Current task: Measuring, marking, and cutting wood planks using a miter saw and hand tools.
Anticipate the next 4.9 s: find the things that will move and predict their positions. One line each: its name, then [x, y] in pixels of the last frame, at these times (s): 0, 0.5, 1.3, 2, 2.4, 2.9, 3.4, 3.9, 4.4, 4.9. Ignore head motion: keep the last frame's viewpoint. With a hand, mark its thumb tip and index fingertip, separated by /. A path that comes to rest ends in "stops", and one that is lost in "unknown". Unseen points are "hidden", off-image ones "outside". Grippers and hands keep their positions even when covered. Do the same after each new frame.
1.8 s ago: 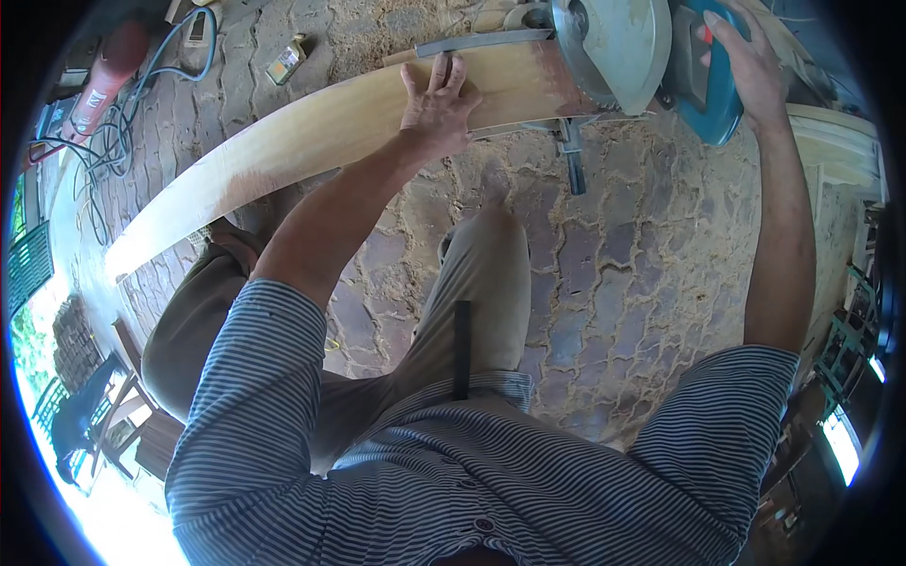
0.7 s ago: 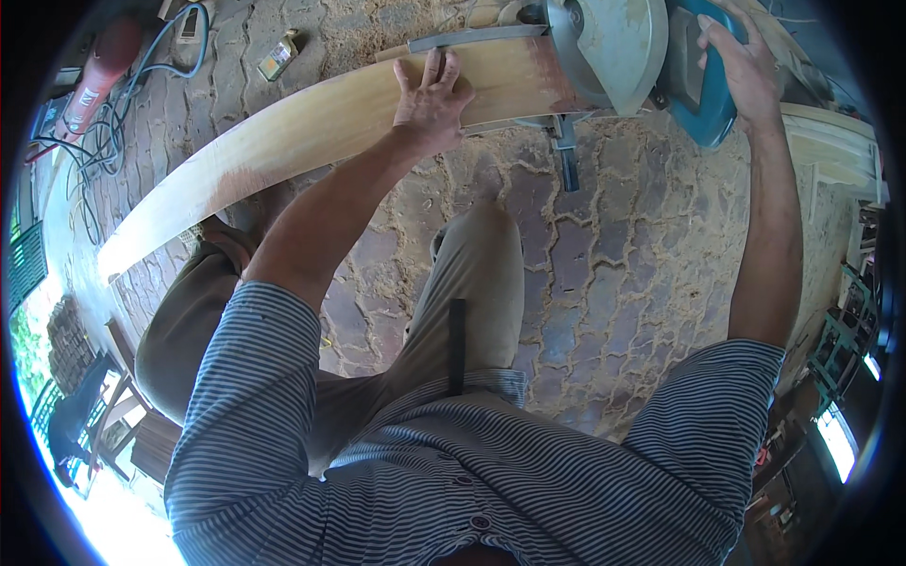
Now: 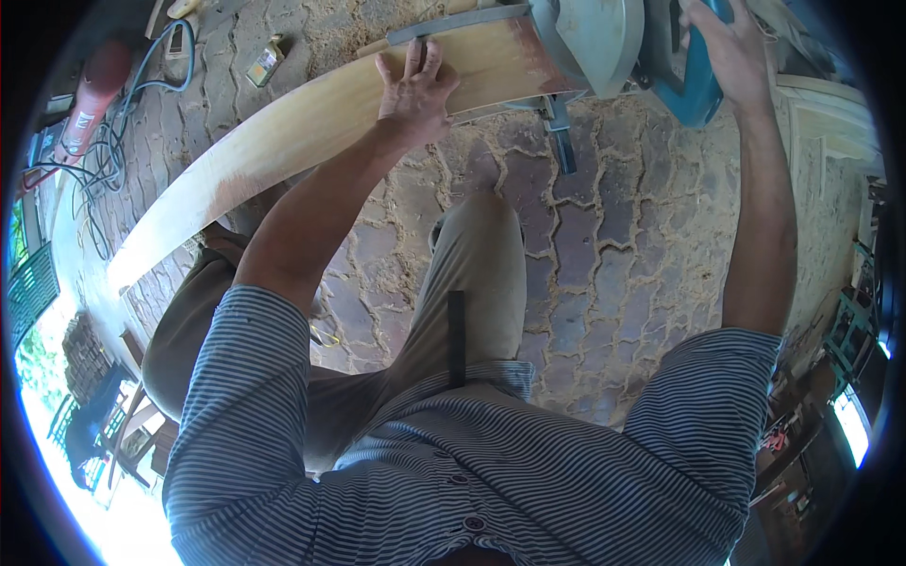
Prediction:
long pale wooden plank: [326, 119] [321, 119] [324, 120] [319, 114] [294, 125] [292, 130] [314, 126] [360, 142] [403, 160] [438, 119]
miter saw with teal handle: [609, 40] [603, 34] [589, 36] outside outside stops
reddish square wood offcut: hidden hidden hidden [596, 48] [596, 48] [601, 133] [632, 262] stops
left hand: [438, 110]/[451, 75] [437, 111]/[447, 76] [440, 111]/[452, 71] [398, 124]/[406, 97] [374, 131]/[383, 100] [354, 162]/[349, 130] [254, 144]/[233, 125] [294, 135]/[281, 136] [256, 165]/[247, 163] [346, 112]/[311, 120]
right hand: outside [682, 16]/outside [672, 49]/[682, 23] unknown

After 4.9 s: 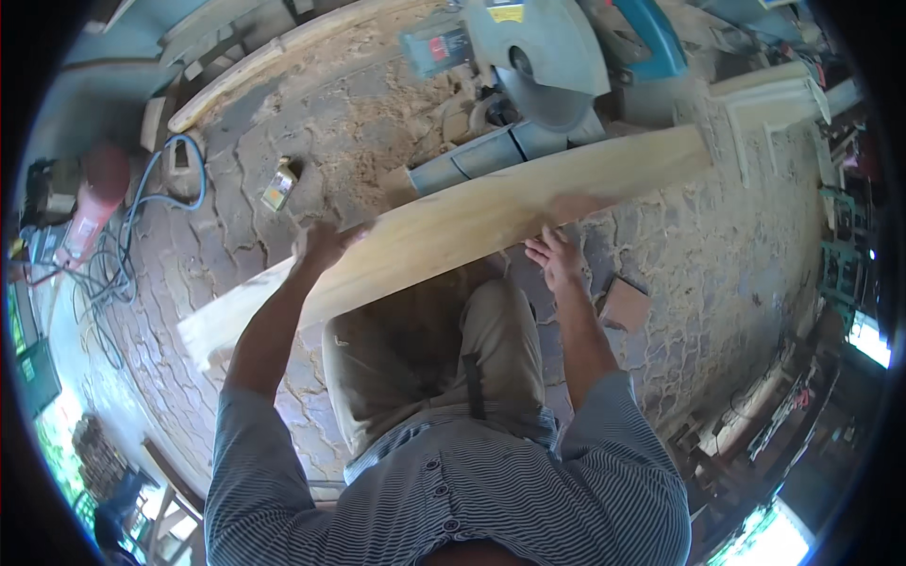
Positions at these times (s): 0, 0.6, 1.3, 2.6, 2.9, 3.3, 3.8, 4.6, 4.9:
long pale wooden plank: [446, 231] [459, 171] stops
pencil: hidden [356, 452] [339, 436] [456, 386] [519, 377] [547, 415] [553, 463] hidden hidden
teal tape measure: [281, 532] [281, 532] [281, 532] [371, 456] [299, 445] [306, 402] [287, 475] hidden hidden
left hand: [368, 236]/[333, 244] [271, 411]/[268, 419] [350, 433]/[351, 430] [370, 444]/[375, 439] [308, 430]/[305, 417] [297, 385]/[298, 376] [282, 455]/[279, 444] unknown
right hand: [546, 225]/[543, 223] [523, 276]/[531, 263] [405, 350]/[404, 327] [454, 367]/[460, 368] [504, 364]/[508, 359] [539, 402]/[537, 389] [535, 465]/[532, 457] [532, 534]/[521, 515] [758, 494]/[735, 502]

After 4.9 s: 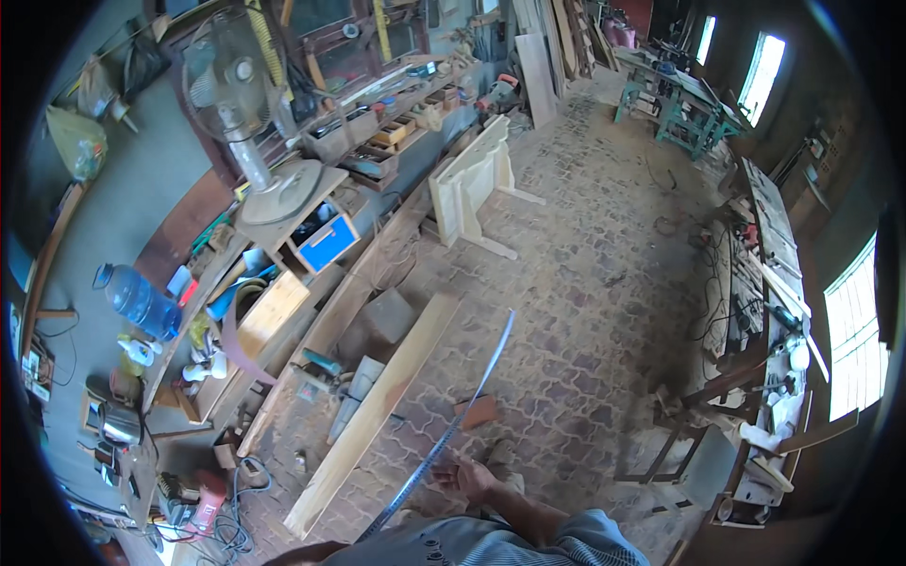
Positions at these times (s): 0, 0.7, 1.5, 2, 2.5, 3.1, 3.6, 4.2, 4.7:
pencil: hidden [628, 286] [601, 145] [587, 104] [553, 52] [523, 39] [557, 42] [596, 48] [553, 45]
teal tape measure: [379, 524] [435, 361] [580, 129] [548, 106] [539, 99] [540, 83] [519, 60] [532, 56] [537, 59]
framed wooden panel: [537, 79] [537, 79] [537, 79] [537, 79] [537, 79] [539, 77] [566, 76] [590, 90] [554, 89]
left hand: [316, 501]/[318, 501] [470, 354]/[463, 365] [585, 134]/[585, 144] [547, 110]/[550, 115] [540, 100]/[538, 106] [539, 85]/[539, 90] [527, 64]/[524, 67] [541, 60]/[537, 62] [543, 62]/[540, 65]
right hand: [453, 452]/[436, 462] [625, 275]/[619, 276] [593, 136]/[590, 141] [581, 102]/[583, 104] [545, 54]/[546, 52] [521, 44]/[522, 41] [570, 42]/[567, 36] [593, 51]/[594, 49] [557, 48]/[554, 46]

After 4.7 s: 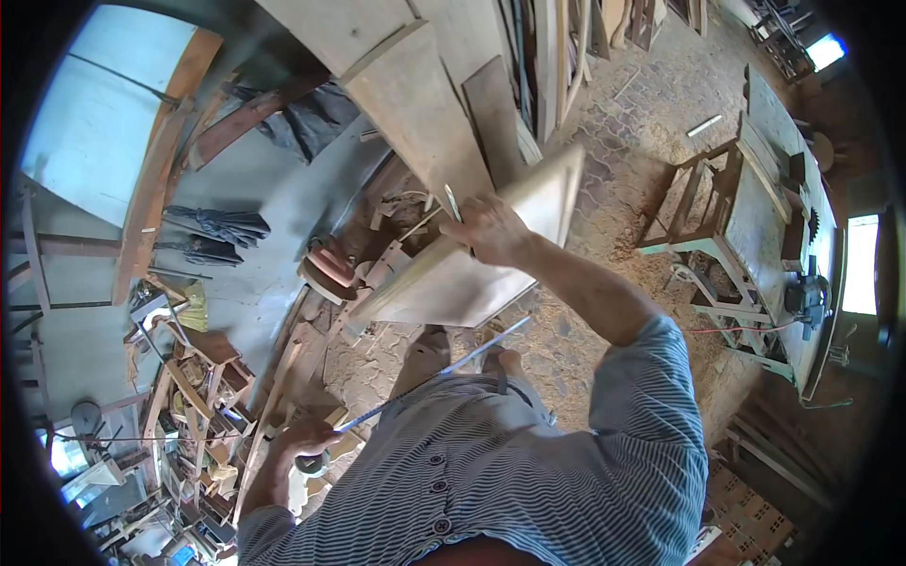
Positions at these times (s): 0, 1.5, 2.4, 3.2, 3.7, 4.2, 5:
pencil: [457, 215] hidden hidden hidden hidden hidden [481, 461]
teal tape measure: [311, 461] [425, 222] [459, 217] [356, 138] [365, 135] [363, 136] [375, 132]
framed wooden panel: [474, 262] [454, 208] stops
left hand: [342, 435]/[333, 439] [455, 226]/[441, 217] [478, 220]/[462, 211] [386, 129]/[376, 122] [388, 128]/[377, 117] [386, 123]/[377, 116] [384, 123]/[389, 118]
right hand: [470, 237]/[458, 228] [512, 355]/[516, 354] [514, 360]/[519, 357] [508, 375]/[512, 378] [517, 377]/[512, 380] [550, 398]/[550, 399] [475, 448]/[469, 451]

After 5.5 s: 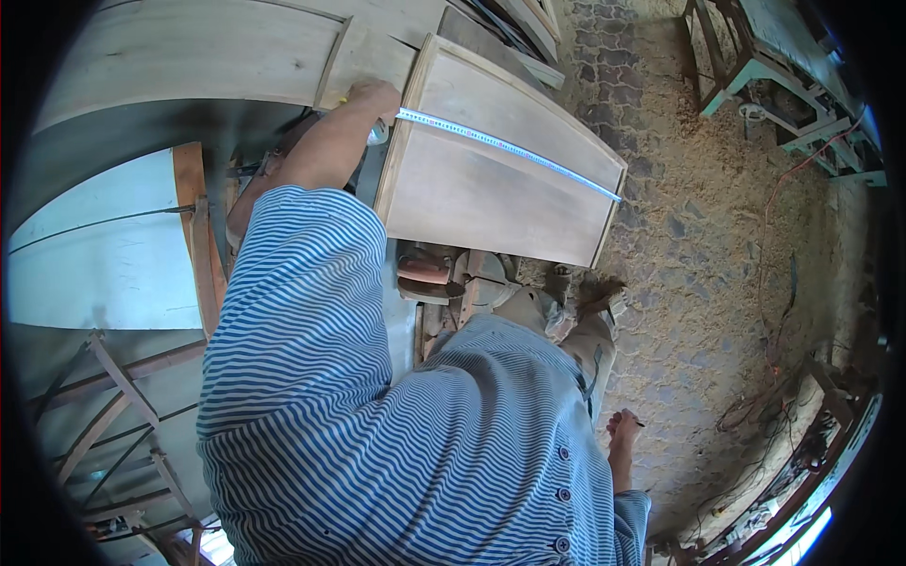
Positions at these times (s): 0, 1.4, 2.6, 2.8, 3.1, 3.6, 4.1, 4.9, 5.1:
teal tape measure: [377, 133] [373, 130] [375, 131] [375, 131] [377, 127] [380, 131] [454, 266] [750, 430] [722, 503]
left hand: [379, 117]/[380, 110] [382, 123]/[378, 111] [380, 118]/[379, 108] [382, 121]/[379, 110] [386, 118]/[382, 105] [400, 127]/[396, 121] [488, 268]/[480, 273] [744, 440]/[738, 438] [711, 511]/[706, 508]
right hand: [625, 408]/[621, 412] [616, 406]/[613, 408] [619, 410]/[616, 411] [619, 408]/[617, 409] [619, 402]/[616, 403] [597, 432]/[596, 435] [611, 443]/[605, 444] [557, 462]/[559, 459] [580, 471]/[582, 465]

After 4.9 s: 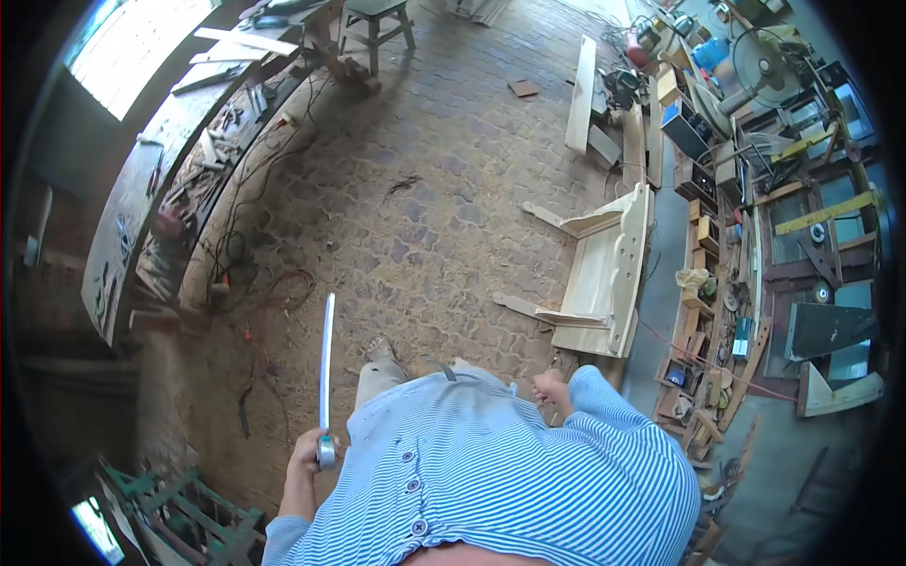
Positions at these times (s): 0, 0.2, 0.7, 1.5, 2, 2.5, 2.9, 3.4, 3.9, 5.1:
pencil: hidden hidden hidden hidden hidden [567, 40] [574, 49] [581, 59] [587, 68] [593, 93]
teal tape measure: [326, 451] [320, 342] [336, 205] [439, 24] outside [549, 2] [575, 14] [579, 44] [574, 108] [592, 68]
left hand: [322, 424]/[334, 434] [328, 312]/[342, 332] [355, 188]/[350, 202] [455, 23]/[449, 28] [512, 6]/[502, 7] [557, 12]/[551, 9] [582, 24]/[577, 22] [581, 53]/[579, 54] [581, 116]/[576, 115] [594, 79]/[591, 74]
right hand: [531, 381]/[529, 388] [506, 354]/[503, 360] [491, 289]/[489, 300] [513, 112]/[509, 122] [554, 82]/[551, 85] [570, 39]/[565, 43] [577, 24]/[573, 29] [576, 8]/[571, 9] [587, 66]/[589, 70] [593, 90]/[593, 91]

